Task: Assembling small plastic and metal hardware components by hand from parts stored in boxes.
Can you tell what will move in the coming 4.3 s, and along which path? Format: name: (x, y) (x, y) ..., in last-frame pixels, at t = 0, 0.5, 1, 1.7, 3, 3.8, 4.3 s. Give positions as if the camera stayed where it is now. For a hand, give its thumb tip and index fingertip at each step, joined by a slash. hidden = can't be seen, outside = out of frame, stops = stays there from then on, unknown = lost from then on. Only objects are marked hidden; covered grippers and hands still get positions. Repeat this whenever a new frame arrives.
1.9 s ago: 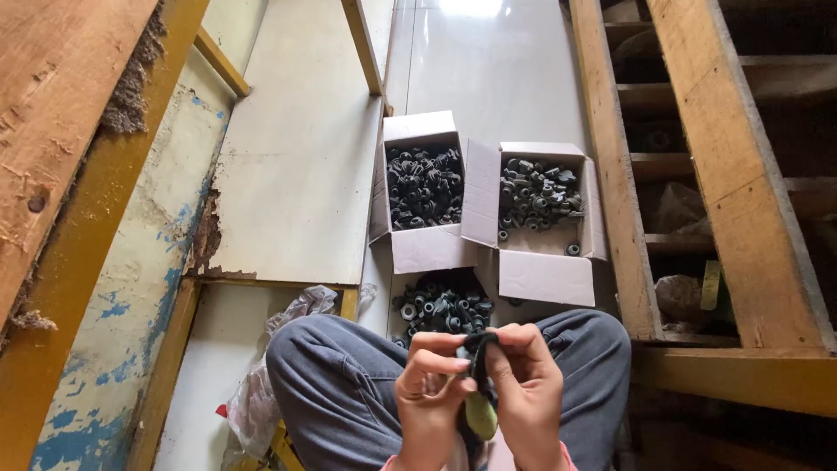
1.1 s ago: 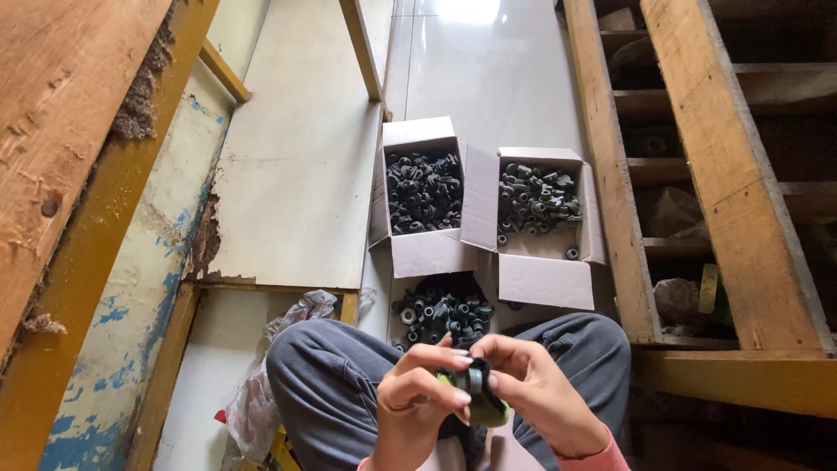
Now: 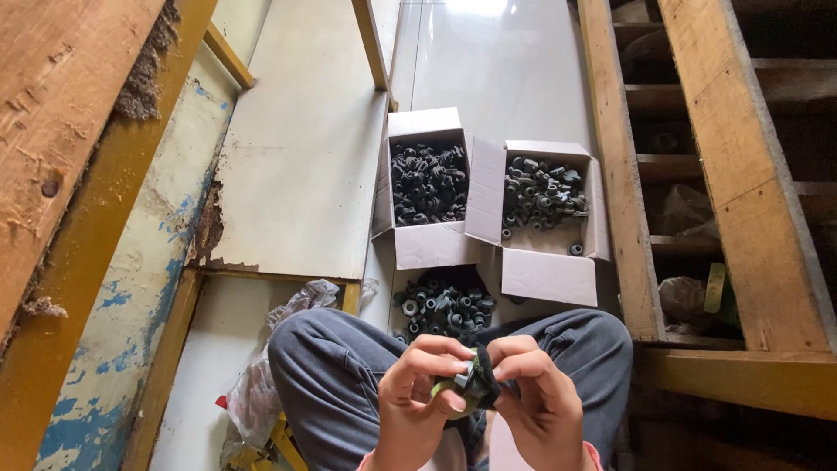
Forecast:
green and black cloth: (476, 383) (468, 354) (475, 376) (479, 369) (482, 361) (483, 362) (491, 374)
gray threaded plastic fitting: (467, 375) (473, 381) (474, 395) (476, 391) (476, 387) (469, 372) (454, 357)
left hand: (457, 398)/(461, 373) (481, 403)/(469, 376) (470, 416)/(472, 386) (475, 411)/(469, 381) (464, 399)/(472, 372) (455, 377)/(462, 370) (432, 369)/(430, 356)
right hand: (493, 390)/(497, 380) (481, 408)/(493, 394) (509, 404)/(518, 395) (494, 417)/(504, 412) (505, 389)/(518, 383) (501, 369)/(508, 363) (514, 390)/(528, 389)

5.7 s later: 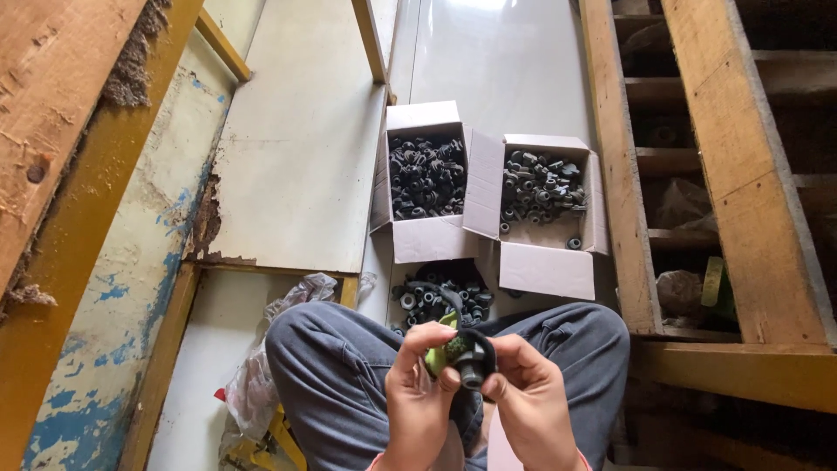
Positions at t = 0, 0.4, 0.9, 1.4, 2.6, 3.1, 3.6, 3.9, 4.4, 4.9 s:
green and black cloth: (460, 349) (491, 371) (477, 364) (459, 337) (450, 357) (465, 365) (484, 340) (491, 323) (488, 330) (485, 342)
gray threaded plastic fitting: (469, 366) (470, 360) (449, 354) (446, 345) (431, 301) (440, 299) hidden hidden hidden hidden
gray threaded plastic fitting: (505, 228) (505, 228) (505, 228) (505, 228) (505, 228) (505, 228) (505, 228) (507, 228) (509, 228) (498, 256)
left hand: (451, 372)/(450, 339) (469, 382)/(466, 338) (439, 372)/(431, 338) (442, 357)/(443, 333) (423, 302)/(423, 291) (449, 313)/(430, 290) (504, 243)/(497, 232) (497, 223)/(498, 224) (509, 233)/(501, 226) (488, 254)/(496, 259)
right hand: (487, 384)/(480, 353) (479, 375)/(506, 379) (493, 375)/(491, 366) (472, 364)/(473, 368) (472, 356)/(469, 350) (475, 314)/(466, 317) (497, 316)/(494, 307) (495, 310)/(487, 305) (495, 315)/(486, 308) (518, 302)/(508, 288)

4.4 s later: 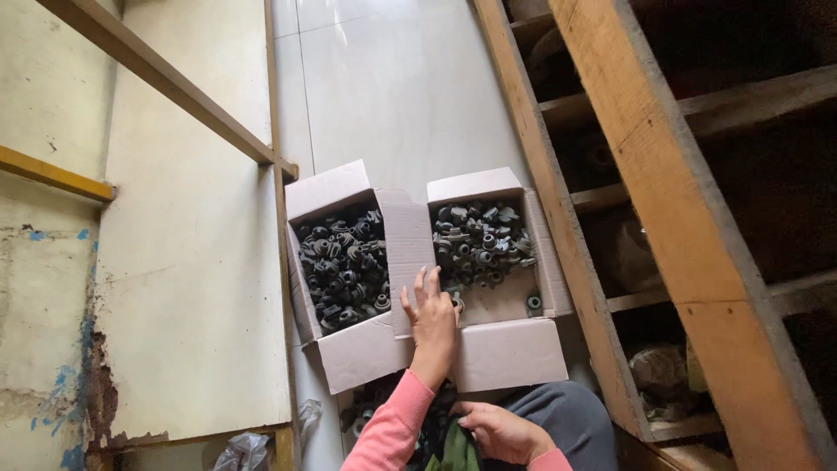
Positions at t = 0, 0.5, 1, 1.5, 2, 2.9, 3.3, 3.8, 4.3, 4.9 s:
green and black cloth: (455, 447) (453, 470) outside outside outside outside outside outside outside outside
gray threaded plastic fitting: (456, 302) (426, 419) outside outside outside outside outside outside outside outside
left hand: (457, 308)/(447, 302) (410, 426)/(425, 419) outside outside outside outside outside outside outside outside
right hand: (459, 425)/(447, 415) (480, 410)/(466, 390) outside/(427, 445) outside outside outside outside outside outside outside

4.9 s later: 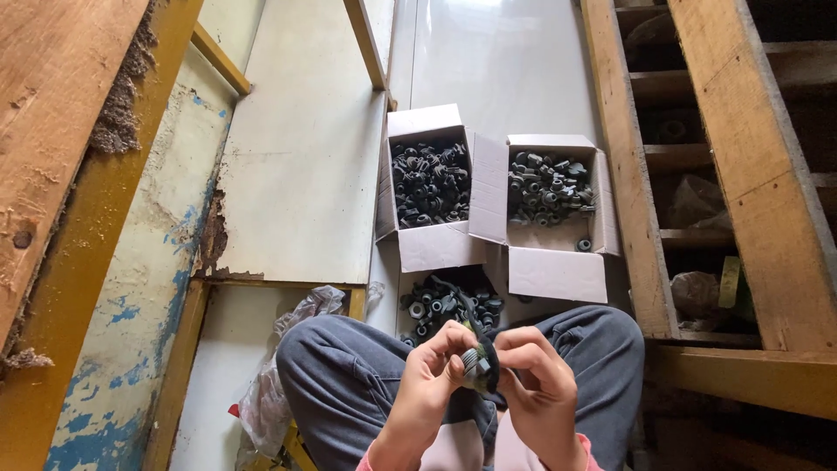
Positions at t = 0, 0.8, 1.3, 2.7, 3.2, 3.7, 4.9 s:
green and black cloth: (484, 360) (481, 352) (464, 383) (514, 348) (519, 353) (482, 354) (489, 362)
gray threaded plastic fitting: (473, 364) (461, 333) (461, 343) (517, 336) (482, 356) (479, 362) (477, 369)
left hand: (458, 359)/(478, 357) (450, 332)/(476, 328) (444, 352)/(454, 339) (503, 379)/(490, 320) (474, 379)/(480, 338) (480, 366)/(480, 351) (471, 369)/(468, 349)
right hand: (491, 367)/(493, 366) (488, 356)/(483, 337) (468, 367)/(463, 354) (534, 343)/(543, 341) (534, 345)/(530, 339) (499, 370)/(508, 368) (507, 355)/(514, 355)

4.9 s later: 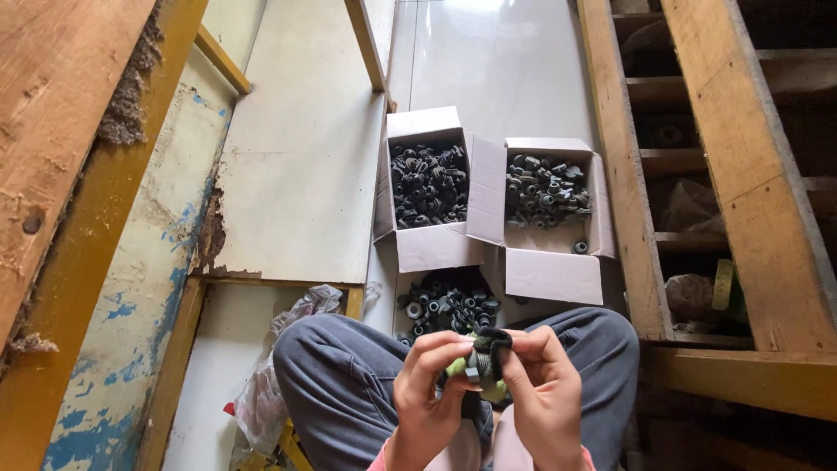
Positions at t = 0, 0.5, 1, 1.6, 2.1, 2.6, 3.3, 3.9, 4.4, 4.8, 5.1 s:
green and black cloth: (487, 361) (487, 353) (491, 355) (485, 326) (472, 329) (509, 360) (509, 367) (498, 361) (494, 355) (491, 347) (486, 352)
gray threaded plastic fitting: (475, 366) (461, 354) (474, 372) (469, 366) (474, 370) (472, 367) (479, 373) (481, 374) (479, 376) (483, 386) (479, 372)
left hand: (469, 366)/(466, 346) (448, 357)/(460, 337) (451, 373)/(477, 354) (450, 360)/(475, 346) (457, 368)/(476, 340) (453, 369)/(464, 341) (460, 372)/(476, 349) (460, 377)/(475, 353) (464, 376)/(474, 355) (472, 383)/(466, 373) (469, 369)/(458, 370)
right hand: (504, 354)/(511, 354) (509, 358)/(507, 351) (503, 350)/(502, 339) (519, 324)/(508, 317) (502, 361)/(485, 354) (521, 346)/(513, 337) (501, 366)/(501, 362) (506, 374)/(504, 371) (502, 373)/(500, 368) (497, 375)/(486, 370) (502, 367)/(497, 362)

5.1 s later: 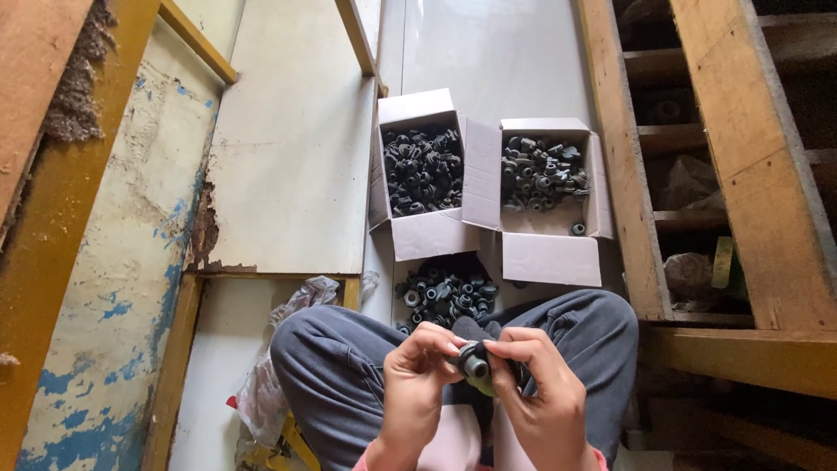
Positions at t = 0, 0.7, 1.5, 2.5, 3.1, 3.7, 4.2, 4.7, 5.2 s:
green and black cloth: (480, 340) (486, 335) (485, 349) (467, 333) (464, 329) (467, 329) (470, 345) (470, 325) (476, 326)
gray threaded plastic fitting: (473, 361) (481, 374) (472, 360) (474, 372) (468, 373) (467, 371) (449, 350) (451, 352) (451, 344)
left hand: (464, 358)/(452, 359) (467, 363)/(472, 371) (453, 355)/(452, 361) (460, 363)/(453, 362) (458, 364)/(452, 364) (450, 357)/(452, 364) (426, 346)/(430, 345) (430, 339)/(440, 337) (432, 330)/(446, 332)
right hand: (496, 356)/(491, 350) (494, 365)/(488, 356) (500, 344)/(489, 347) (484, 365)/(472, 349) (493, 369)/(470, 348) (494, 368)/(471, 347) (485, 370)/(473, 351) (503, 374)/(474, 361) (498, 370)/(471, 354)

